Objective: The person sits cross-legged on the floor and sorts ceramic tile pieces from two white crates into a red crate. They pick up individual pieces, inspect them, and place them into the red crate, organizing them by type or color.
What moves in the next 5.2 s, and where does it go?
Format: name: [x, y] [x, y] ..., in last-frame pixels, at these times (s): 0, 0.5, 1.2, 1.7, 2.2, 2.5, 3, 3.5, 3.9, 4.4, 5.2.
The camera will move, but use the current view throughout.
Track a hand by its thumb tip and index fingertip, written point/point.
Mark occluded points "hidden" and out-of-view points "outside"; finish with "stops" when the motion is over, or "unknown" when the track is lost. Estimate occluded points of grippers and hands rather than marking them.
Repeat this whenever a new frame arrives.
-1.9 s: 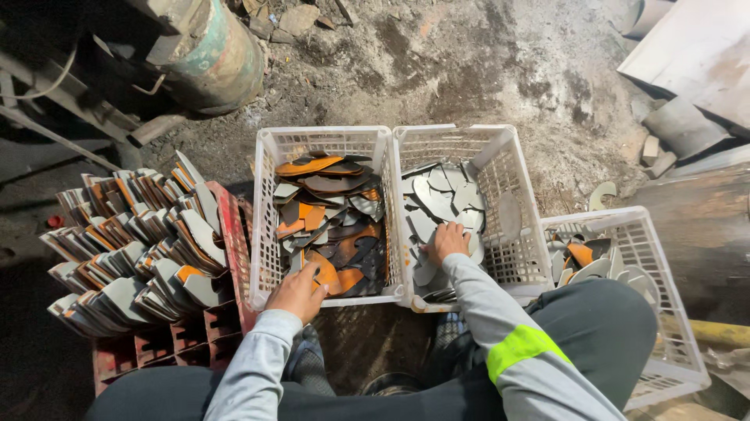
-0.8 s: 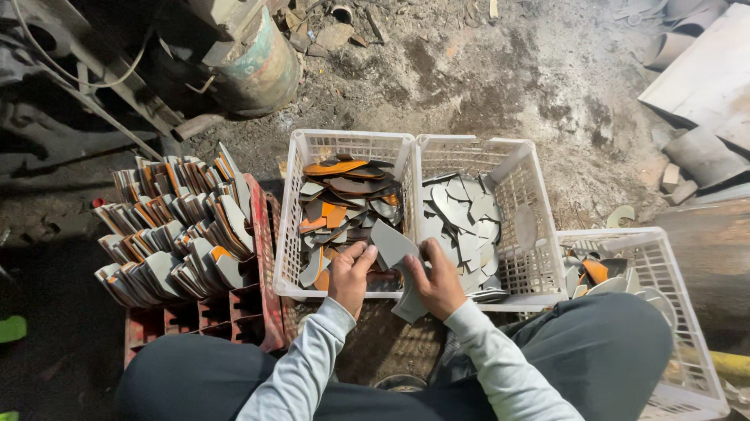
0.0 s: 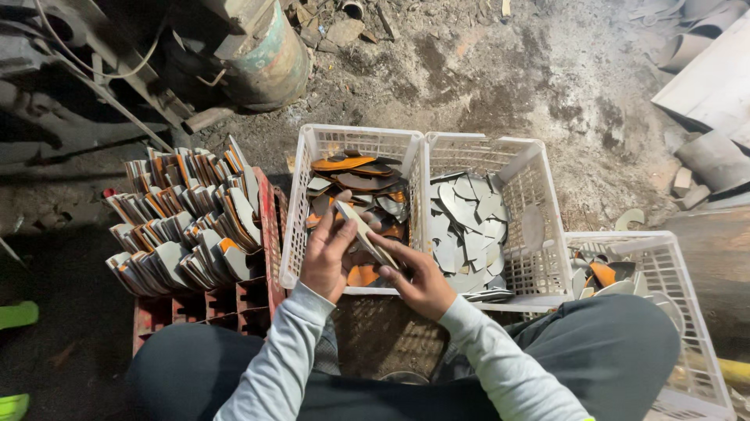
grey curved tile pair: [367, 237] [299, 233] [290, 228] [299, 236] [340, 252] [372, 271] [375, 278] [367, 269] [361, 254] [358, 263] [360, 266]
brown and orange curved tile: hidden hidden [363, 258] [346, 251] [409, 253] [391, 269] [387, 271] [373, 264] [365, 253] [360, 263] [361, 265]
left hand: [347, 220]/[350, 192] [287, 215]/[283, 182] [280, 210]/[271, 184] [291, 212]/[284, 194] [328, 223]/[320, 216] [360, 249]/[362, 243] [370, 254]/[370, 246] [353, 247]/[354, 233] [341, 237]/[353, 225] [338, 230]/[346, 219] [344, 233]/[352, 219]
right hand: [380, 269]/[371, 232] [352, 224]/[353, 220] [337, 270]/[358, 246] [353, 254]/[356, 244] [427, 260]/[404, 237] [395, 262]/[396, 241] [395, 267]/[400, 251] [396, 270]/[390, 245] [382, 285]/[375, 254] [371, 303]/[360, 257] [366, 318]/[360, 257]

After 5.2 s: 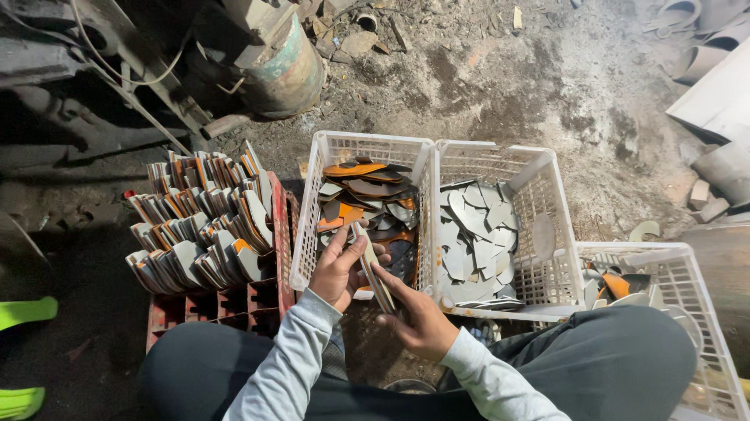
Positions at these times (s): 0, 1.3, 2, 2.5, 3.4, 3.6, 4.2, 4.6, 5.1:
grey curved tile pair: [373, 269] [237, 230] [226, 252] hidden hidden hidden hidden hidden hidden
brown and orange curved tile: [374, 269] [238, 232] [226, 252] hidden hidden hidden hidden hidden hidden
grey curved tile: hidden hidden hidden hidden [462, 237] [469, 234] [437, 257] [463, 237] [442, 250]
grey curved tile: hidden hidden hidden hidden hidden hidden [404, 266] [391, 239] [425, 236]
left hand: [359, 237]/[366, 224] [237, 233]/[224, 214] [247, 261]/[230, 234] [247, 249]/[225, 216] [381, 272]/[374, 247] [386, 267]/[380, 240] [400, 260]/[404, 247] [385, 257]/[380, 254] [417, 272]/[406, 251]
right hand: [378, 320]/[373, 260] [379, 308]/[376, 270] [379, 306]/[370, 281] [387, 301]/[377, 277] [445, 247]/[475, 233] [454, 242]/[474, 239] [439, 258]/[444, 235] [463, 232]/[452, 250] [436, 249]/[426, 250]

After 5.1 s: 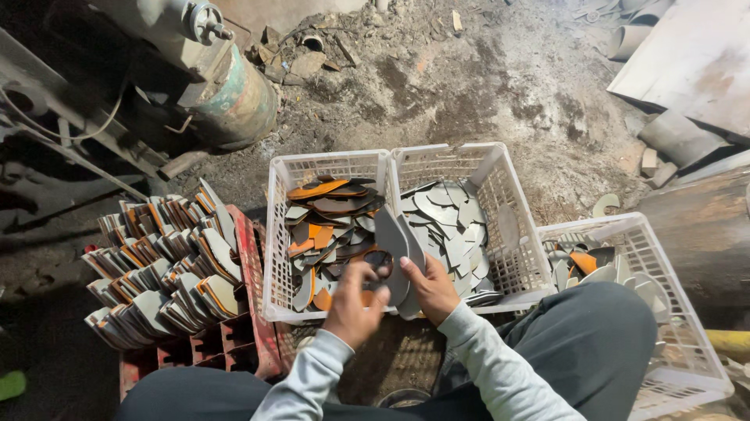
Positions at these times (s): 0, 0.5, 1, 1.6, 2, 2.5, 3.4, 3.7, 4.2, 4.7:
grey curved tile: [410, 263] [366, 280] [331, 265] [291, 276] [296, 279] [303, 277] [364, 312] [353, 269] [337, 279] [343, 281]
grey curved tile: [391, 251] [363, 280] [328, 267] [289, 277] [295, 279] [301, 278] [351, 313] [351, 271] [335, 281] [340, 282]
orange curved tile: hidden hidden hidden [341, 295] [341, 295] [347, 273] [371, 292] [352, 267] [335, 279] [339, 281]
left hand: [387, 290]/[373, 271] [367, 274]/[360, 255] [310, 249]/[318, 237] [274, 247]/[276, 226] [292, 251]/[293, 233] [305, 249]/[295, 241] [342, 269]/[346, 263] [351, 270]/[342, 249] [315, 256]/[328, 253] [318, 257]/[323, 241]
right hand: [403, 263]/[395, 265] [366, 303]/[370, 260] [351, 298]/[336, 264] [348, 256]/[346, 250] [364, 298]/[351, 288] [361, 288]/[362, 280] [371, 284]/[372, 279] [365, 284]/[355, 268] [357, 310]/[347, 276] [359, 318]/[347, 279]

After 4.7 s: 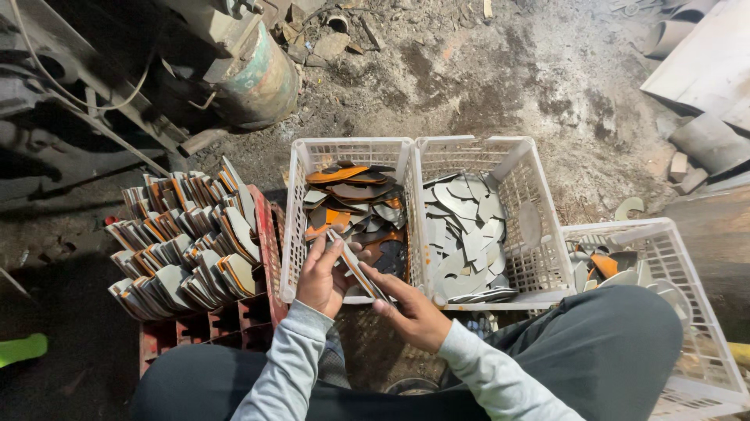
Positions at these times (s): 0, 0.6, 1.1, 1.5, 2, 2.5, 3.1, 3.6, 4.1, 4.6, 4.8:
grey curved tile: [357, 267] [359, 273] [340, 281] [223, 258] [219, 257] [232, 264] hidden hidden hidden hidden hidden
grey curved tile: [355, 268] [357, 274] [337, 284] [221, 259] [216, 257] [230, 264] hidden hidden hidden hidden hidden
orange curved tile: [357, 267] [359, 276] [338, 287] [220, 261] [216, 259] [232, 264] hidden hidden hidden hidden hidden
grey curved tile pair: hidden hidden hidden hidden hidden hidden hidden [451, 236] [452, 210] [339, 242] [326, 251]
left hand: [334, 241]/[339, 226] [337, 241]/[346, 228] [327, 265]/[314, 252] [225, 254]/[208, 240] [229, 256]/[212, 242] [243, 276]/[218, 246] [295, 246]/[271, 230] [319, 252]/[297, 225] [347, 253]/[335, 233] [343, 251]/[363, 250] [312, 249]/[339, 250]
right hand: [373, 305]/[362, 265] [370, 326]/[360, 269] [362, 334]/[338, 284] [368, 302]/[363, 265] [372, 302]/[365, 274] [378, 297]/[373, 273] [433, 259]/[461, 243] [446, 243]/[450, 222] [447, 221]/[450, 218] [353, 289]/[359, 263] [336, 298]/[343, 256]

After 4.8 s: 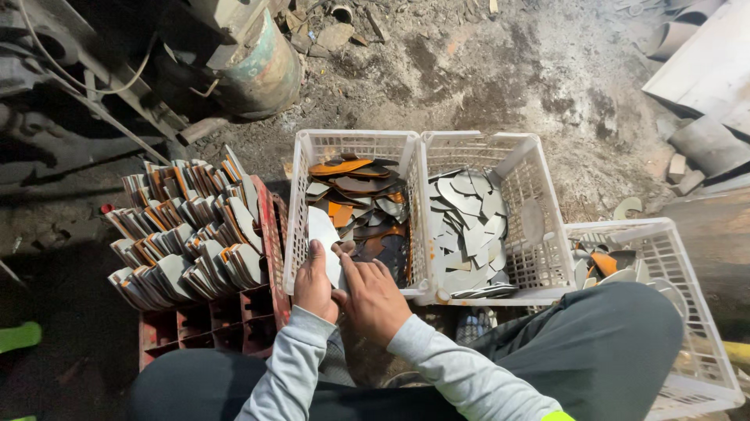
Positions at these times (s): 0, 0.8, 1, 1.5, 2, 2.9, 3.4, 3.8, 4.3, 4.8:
grey curved tile pair: [326, 246] [297, 267] [296, 263] [326, 270] [329, 267] [364, 276] [347, 263] [355, 273] [348, 270] [320, 267]
orange curved tile: [341, 166] [341, 166] [341, 166] [331, 164] [346, 195] [366, 258] [349, 263] [356, 274] [349, 271] [318, 269]
left hand: [311, 243]/[338, 244] [259, 235]/[282, 228] [277, 234]/[278, 227] [324, 235]/[333, 240] [327, 234]/[320, 231] [344, 242]/[346, 237] [327, 236]/[334, 230] [323, 238]/[335, 233] [316, 231]/[331, 228] [301, 250]/[297, 242]
right hand: [337, 294]/[344, 251] [335, 293]/[323, 269] [340, 227]/[337, 214] [323, 178]/[324, 163] [359, 203]/[356, 196] [382, 270]/[371, 254] [365, 294]/[354, 260] [368, 313]/[350, 263] [368, 322]/[349, 262] [361, 319]/[345, 261]

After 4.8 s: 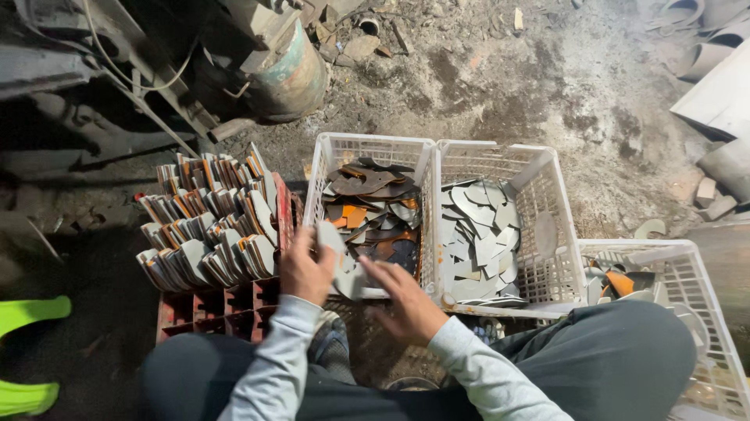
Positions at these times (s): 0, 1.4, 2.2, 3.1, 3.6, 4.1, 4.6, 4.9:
grey curved tile pair: [340, 260] [257, 226] hidden hidden hidden hidden hidden hidden
orange curved tile: [339, 261] [256, 227] hidden hidden hidden hidden hidden hidden
grey curved tile: hidden hidden hidden [492, 209] [477, 189] [426, 302] [375, 240] [383, 229]
grey curved tile: hidden hidden hidden [496, 210] [482, 188] [430, 303] [389, 251] [426, 249]
left hand: [324, 242]/[320, 235] [284, 253]/[251, 215] [358, 292]/[354, 272] [384, 273]/[381, 249] [392, 271]/[385, 239] [435, 313]/[436, 299] [378, 256]/[392, 265] [380, 256]/[389, 258]
right hand: [376, 312]/[365, 254] [400, 280]/[392, 250] [431, 243]/[425, 232] [481, 231]/[486, 213] [484, 210]/[491, 209] [448, 299]/[435, 283] [392, 299]/[400, 250] [428, 267]/[423, 264]

